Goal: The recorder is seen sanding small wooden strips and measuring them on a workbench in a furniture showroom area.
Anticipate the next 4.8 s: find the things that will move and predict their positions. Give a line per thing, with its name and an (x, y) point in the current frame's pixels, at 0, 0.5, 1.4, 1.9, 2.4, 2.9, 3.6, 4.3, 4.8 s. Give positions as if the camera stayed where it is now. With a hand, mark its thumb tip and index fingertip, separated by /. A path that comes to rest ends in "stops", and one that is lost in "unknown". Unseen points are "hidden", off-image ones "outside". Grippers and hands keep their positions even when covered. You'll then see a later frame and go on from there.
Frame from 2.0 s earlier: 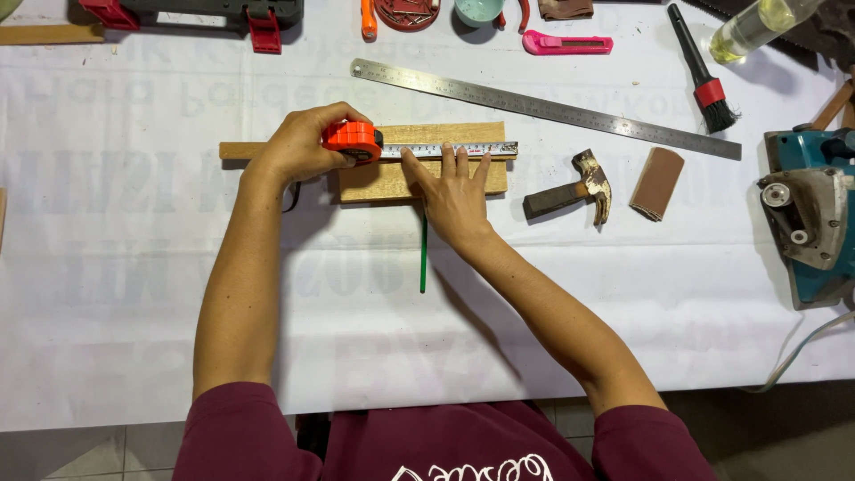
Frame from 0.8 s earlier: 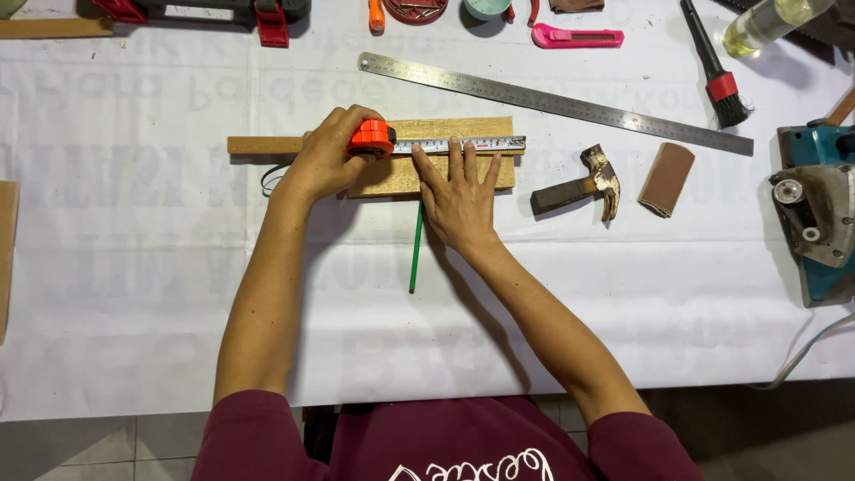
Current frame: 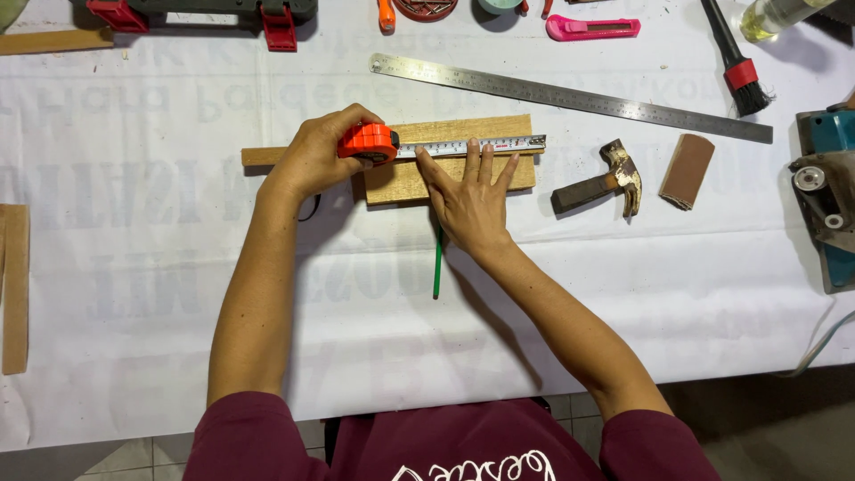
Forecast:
left hand: (372, 171)/(379, 130) (370, 169)/(377, 126) (367, 163)/(383, 112) (373, 160)/(378, 122) (376, 159)/(380, 121) (378, 158)/(378, 123) stops
right hand: (427, 186)/(418, 147) (418, 185)/(408, 143) (422, 185)/(409, 145) (424, 185)/(409, 144) (440, 191)/(421, 148) (446, 198)/(432, 151) (443, 199)/(419, 152) (437, 184)/(420, 148) (437, 180)/(419, 145)

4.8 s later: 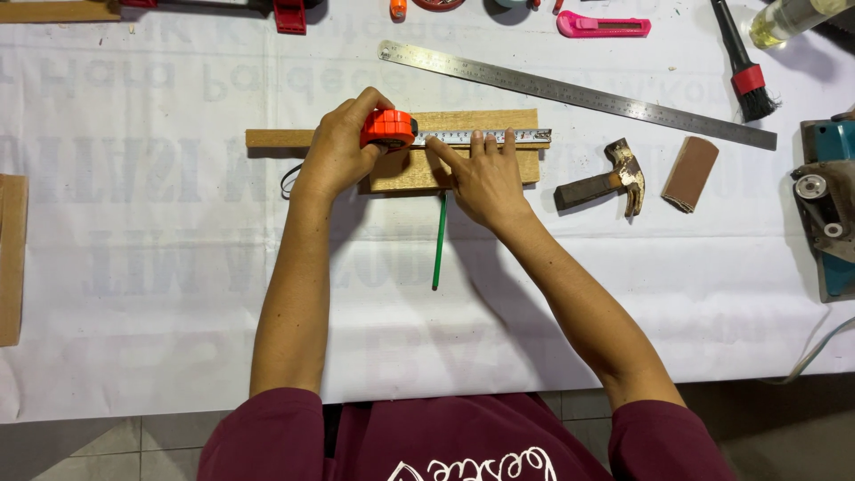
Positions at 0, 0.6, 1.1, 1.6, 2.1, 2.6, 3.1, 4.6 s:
green pencil: (440, 242) (440, 242) (440, 242) (440, 242) (440, 242) (440, 242) (440, 242) (415, 234)
right hand: (445, 171)/(428, 134) (453, 168)/(428, 137) (453, 170)/(427, 138) (444, 170)/(426, 137) (448, 174)/(427, 137) (444, 170)/(434, 133) (444, 171)/(433, 134) (443, 215)/(437, 207)

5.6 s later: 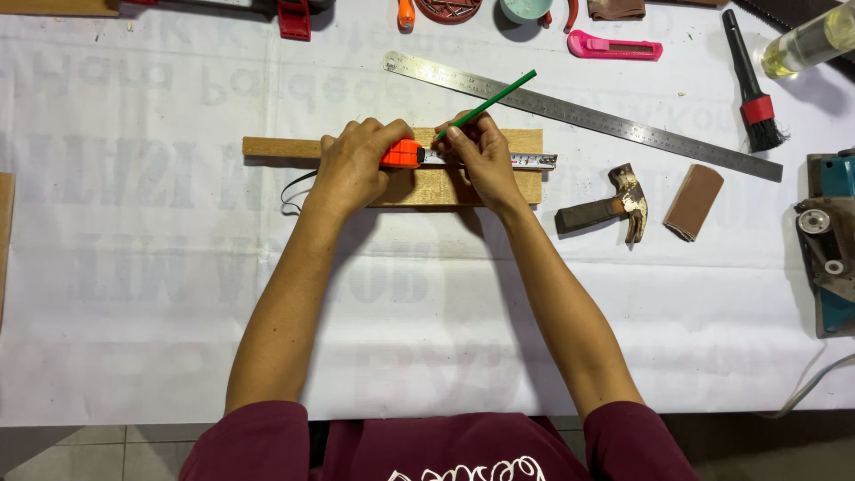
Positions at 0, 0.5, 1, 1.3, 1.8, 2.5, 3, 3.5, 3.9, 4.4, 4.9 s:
orange tape measure: (402, 154) (400, 166) (399, 171) (399, 171) (397, 157) (400, 149) (400, 150) stops
green pencil: (485, 106) (472, 102) (467, 105) (470, 105) (465, 100) (468, 100) (464, 102) (461, 99) (459, 101) (451, 102) (450, 101)
right hand: (450, 130)/(449, 126) (441, 131)/(442, 126) (438, 135)/(439, 128) (439, 135)/(440, 128) (435, 132)/(439, 129) (439, 131)/(440, 127) (436, 132)/(438, 127) (432, 135)/(438, 133) (435, 135)/(433, 129) (431, 137)/(427, 133) (428, 136)/(427, 132)

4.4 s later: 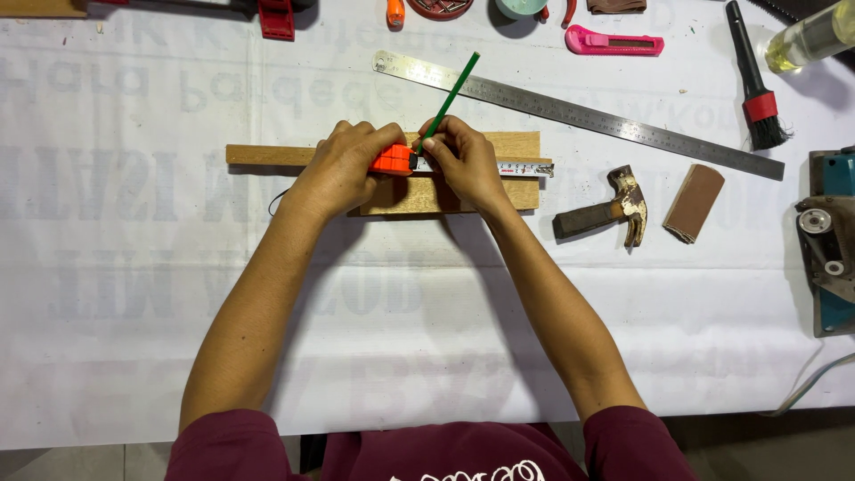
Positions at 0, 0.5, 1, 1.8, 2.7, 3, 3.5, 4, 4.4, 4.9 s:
orange tape measure: (391, 160) (392, 161) (391, 160) (390, 159) (393, 158) (393, 159) (392, 155) (391, 160) (392, 165) (414, 179)
green pencil: (448, 103) (446, 102) (452, 103) (456, 104) (459, 105) (457, 109) (453, 107) (453, 112) (479, 111) (493, 115)
left hand: (375, 179)/(399, 150) (377, 172)/(397, 149) (378, 174)/(397, 150) (368, 175)/(395, 149) (367, 173)/(397, 148) (368, 178)/(397, 147) (364, 178)/(395, 145) (362, 180)/(394, 147) (370, 180)/(397, 152) (400, 196)/(424, 164)
right hand: (426, 140)/(421, 135) (423, 139)/(421, 135) (428, 136)/(423, 133) (430, 134)/(425, 129) (429, 135)/(427, 132) (430, 139)/(424, 134) (428, 137)/(422, 133) (428, 143)/(421, 139) (448, 131)/(441, 126) (461, 137)/(456, 132)

